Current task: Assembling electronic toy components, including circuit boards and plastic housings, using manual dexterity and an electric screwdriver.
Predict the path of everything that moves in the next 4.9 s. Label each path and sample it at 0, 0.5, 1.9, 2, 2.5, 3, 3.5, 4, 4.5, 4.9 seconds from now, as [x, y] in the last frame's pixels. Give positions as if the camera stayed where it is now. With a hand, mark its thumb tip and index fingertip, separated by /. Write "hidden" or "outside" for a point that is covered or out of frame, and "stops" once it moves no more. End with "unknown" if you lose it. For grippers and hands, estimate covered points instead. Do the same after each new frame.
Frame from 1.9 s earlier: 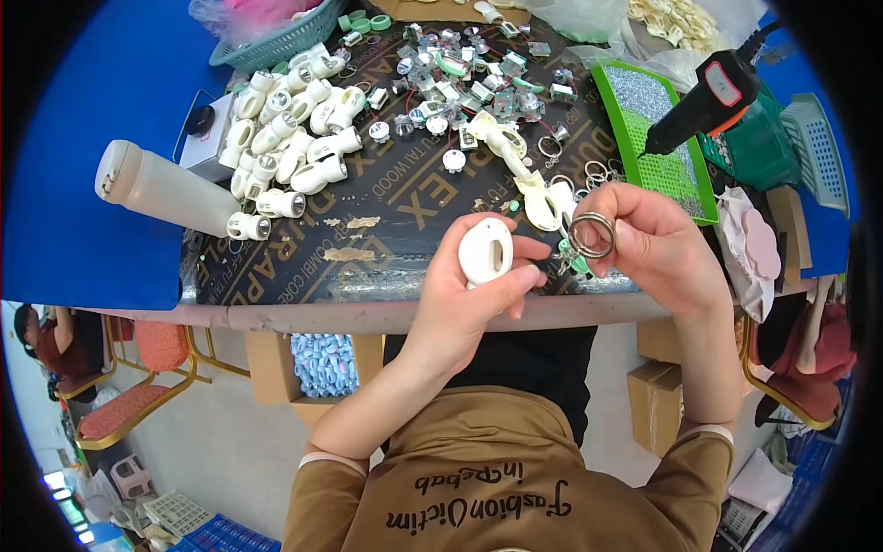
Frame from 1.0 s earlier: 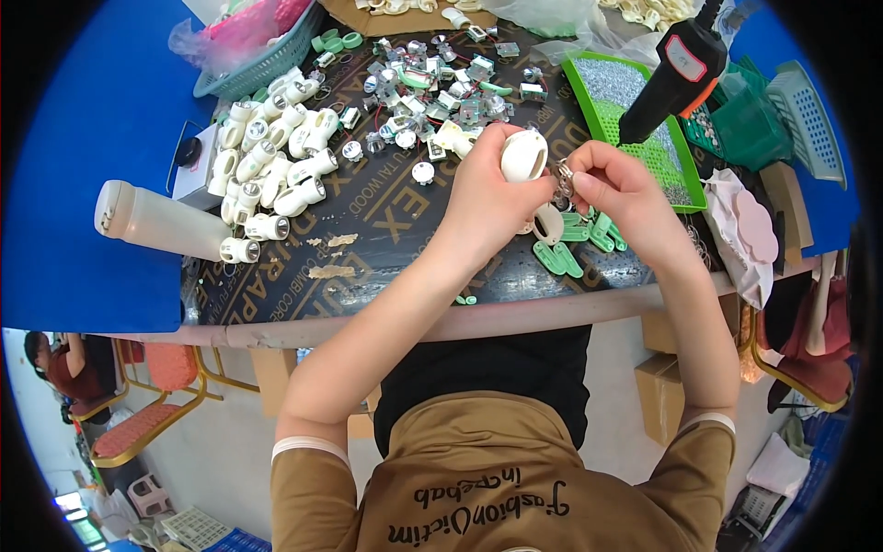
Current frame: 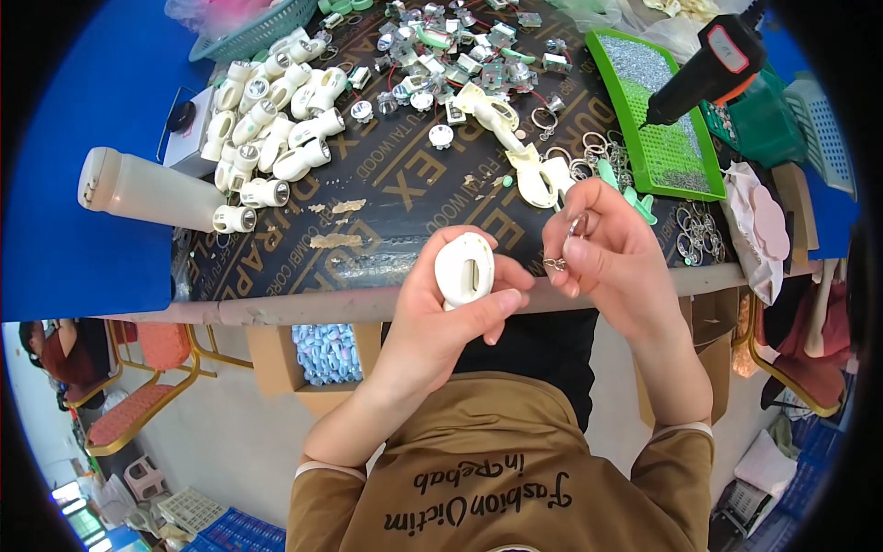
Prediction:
white toy flashlight: [464, 269] [470, 265] [475, 334] [477, 332] [481, 324] [481, 318] [475, 322] [487, 331] [467, 319] [488, 329]
metal key ring with chain: [574, 235] [568, 261] [518, 333] [520, 333] [552, 334] [547, 338] [513, 307] [523, 311] [500, 313] hidden
left hand: [517, 293]/[492, 241] [526, 286]/[487, 234] [460, 367]/[489, 287] [465, 368]/[488, 289] [474, 344]/[489, 289] [484, 332]/[486, 286] [456, 308]/[495, 287] [483, 322]/[507, 300] [455, 319]/[486, 284] [510, 363]/[486, 271]
right hand: [572, 235]/[568, 214] [542, 275]/[557, 242] [520, 332]/[533, 332] [521, 334]/[536, 335] [520, 324]/[530, 327] [521, 318]/[526, 323] [513, 308]/[519, 307] [532, 307]/[534, 298] [514, 327]/[515, 312] [504, 340]/[501, 298]

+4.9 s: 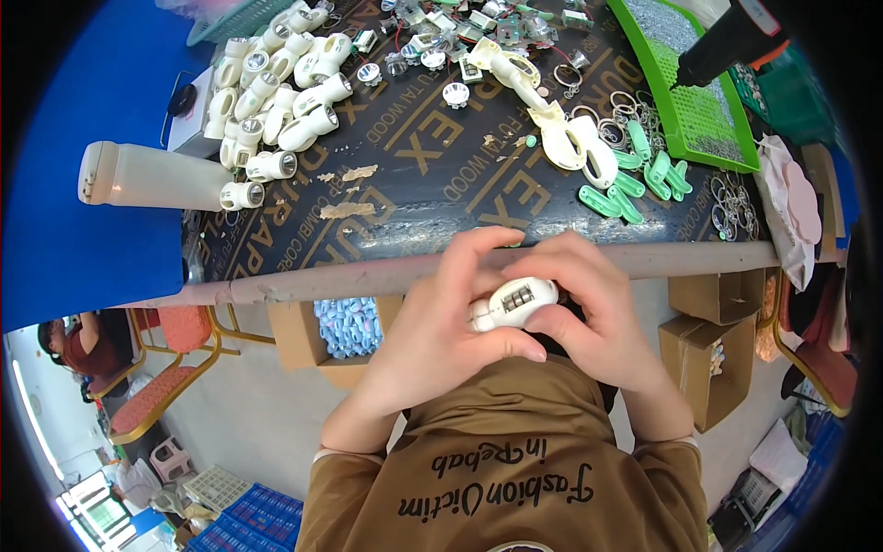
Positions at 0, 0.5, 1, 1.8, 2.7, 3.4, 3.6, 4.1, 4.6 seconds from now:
white toy flashlight: [512, 302] [533, 308] [544, 243] [553, 279] [232, 54] hidden hidden hidden hidden
left hand: [535, 341]/[508, 238] [523, 329]/[512, 278] [562, 305]/[539, 219] [548, 307]/[540, 250] [245, 57]/[219, 54] [366, 93]/[335, 48] [398, 110]/[383, 60] [316, 116]/[326, 89] [291, 159]/[287, 134]
right hand: [529, 315]/[525, 269] [532, 332]/[540, 268] [588, 251]/[514, 229] [573, 283]/[549, 243] [557, 264]/[560, 238] [584, 252]/[585, 245] [771, 121]/[753, 120] outside unknown

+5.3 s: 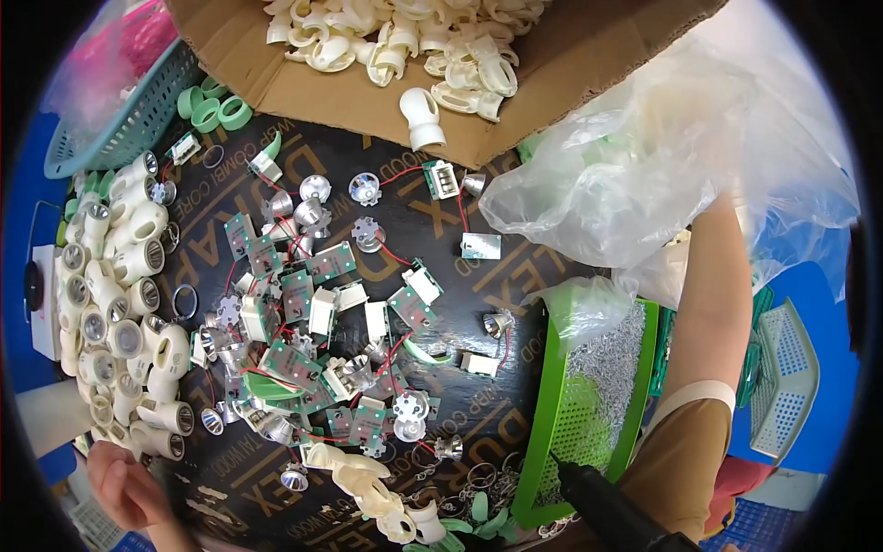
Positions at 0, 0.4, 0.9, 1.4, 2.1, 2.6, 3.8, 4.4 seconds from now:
handful of cream plastic housing halves: hidden hidden hidden [708, 226] [509, 438] [476, 492] stops
left hand: [120, 470]/[111, 462] [113, 486]/[105, 472] [134, 509]/[120, 509] [129, 536]/[129, 541] [130, 514]/[133, 521] [124, 489]/[126, 489] [172, 504]/[175, 502] outside/[220, 511]
right hand: [686, 121]/[688, 100] [679, 144]/[683, 122] [668, 137]/[675, 115] [730, 233]/[731, 199] [549, 454]/[532, 334] [726, 374]/[681, 316] outside outside

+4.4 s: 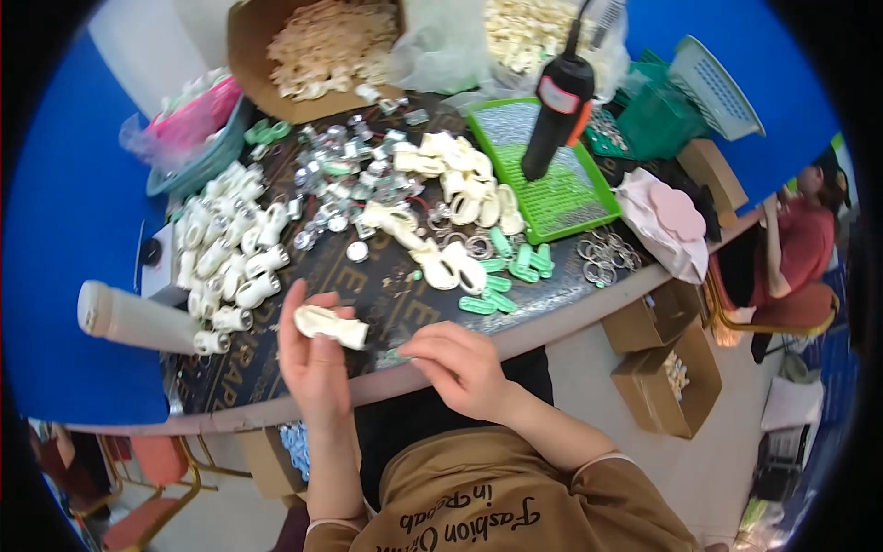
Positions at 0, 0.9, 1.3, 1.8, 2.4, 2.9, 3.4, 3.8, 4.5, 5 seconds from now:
cream plastic housing half: [330, 327] [330, 330] [329, 330] [328, 332] [334, 330] [382, 358] [411, 380] [415, 377] [409, 380] [402, 379]
circuit module with green cover: [338, 168] [338, 168] [331, 169] [366, 147] [385, 168] [326, 249] [243, 350] [230, 388] stops
left hand: [325, 331]/[299, 286] [313, 328]/[307, 294] [317, 328]/[311, 295] [316, 330]/[310, 296] [319, 327]/[315, 294] [386, 363]/[381, 314] [423, 391]/[434, 341] [426, 392]/[437, 343] [420, 394]/[431, 348] [413, 391]/[424, 345]
right hand: [418, 363]/[406, 349] [383, 260]/[367, 242] [354, 182]/[346, 163] [364, 135]/[360, 141] [400, 135]/[396, 143] [346, 212]/[338, 213] [245, 321]/[241, 326] [285, 357]/[274, 358] [315, 234]/[304, 237] [309, 180]/[308, 165]

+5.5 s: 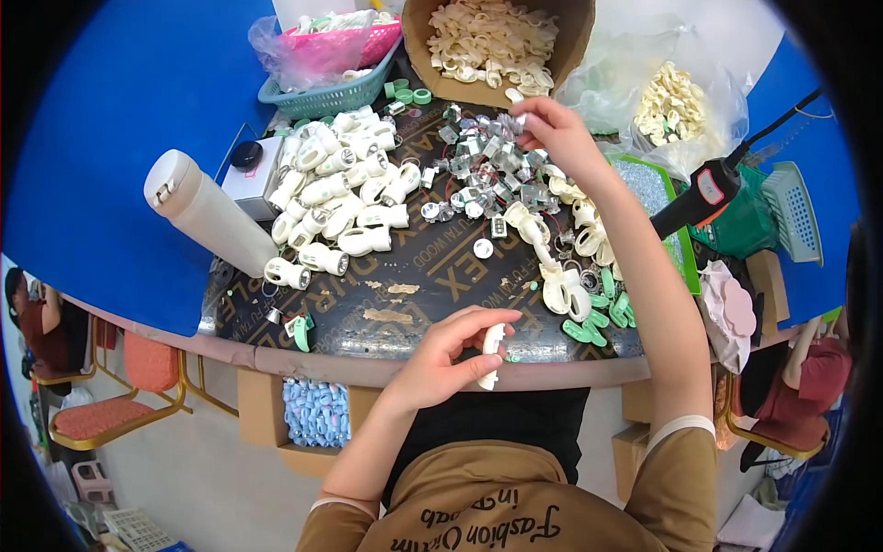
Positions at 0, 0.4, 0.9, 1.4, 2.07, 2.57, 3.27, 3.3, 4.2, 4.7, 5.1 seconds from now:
cream plastic housing half: [491, 355] [488, 350] [468, 321] [467, 326] [478, 334] [517, 368] [528, 386] [528, 385] [515, 370] [521, 393] [518, 447]
circuit module with silver reflector: [516, 127] [558, 149] [596, 333] [580, 350] [579, 350] [564, 357] [539, 368] [540, 368] [517, 368] [520, 391] [516, 443]
left hand: [500, 362]/[516, 318] [495, 352]/[506, 308] [464, 317]/[466, 272] [465, 322]/[468, 277] [473, 340]/[473, 284] [518, 388]/[506, 338] [533, 406]/[522, 365] [534, 406]/[522, 365] [519, 389]/[501, 353] [515, 406]/[514, 380] [511, 435]/[527, 441]
right hand: [525, 113]/[510, 110] [574, 128]/[553, 125] [628, 326]/[626, 323] [581, 373]/[591, 344] [595, 342]/[582, 323] [567, 371]/[568, 335] [540, 381]/[537, 353] [541, 380]/[538, 354] [516, 404]/[525, 355] [526, 400]/[537, 376] [526, 458]/[526, 414]

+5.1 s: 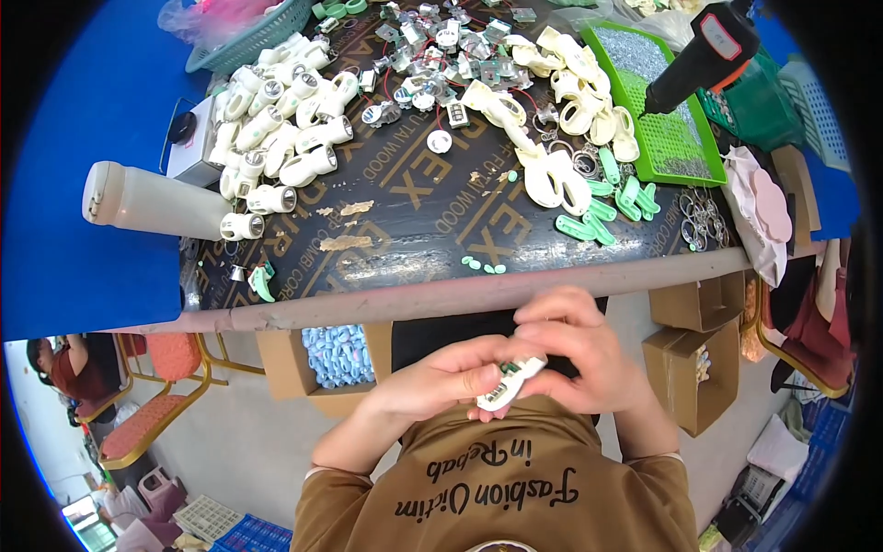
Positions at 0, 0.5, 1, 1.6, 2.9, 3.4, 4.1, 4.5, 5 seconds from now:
cream plastic housing half: [509, 384] [499, 320] [504, 297] [494, 296] [487, 298] [489, 294] [490, 331] [499, 357] [559, 349]
circuit module with silver reflector: [506, 378] [483, 300] [497, 282] [505, 285] [489, 304] [490, 299] [494, 336] [504, 362] [564, 356]
left hand: [495, 370]/[523, 372] [502, 335]/[522, 303] [504, 319]/[503, 272] [498, 297]/[507, 290] [499, 319]/[487, 275] [499, 318]/[489, 276] [506, 346]/[487, 306] [483, 364]/[479, 313] [261, 306]/[245, 289]
right hand: [522, 394]/[514, 342] [517, 275]/[506, 249] [502, 265]/[521, 253] [535, 274]/[534, 262] [518, 297]/[526, 293] [521, 294]/[528, 288] [506, 349]/[528, 304] [521, 358]/[550, 312] [593, 340]/[608, 280]

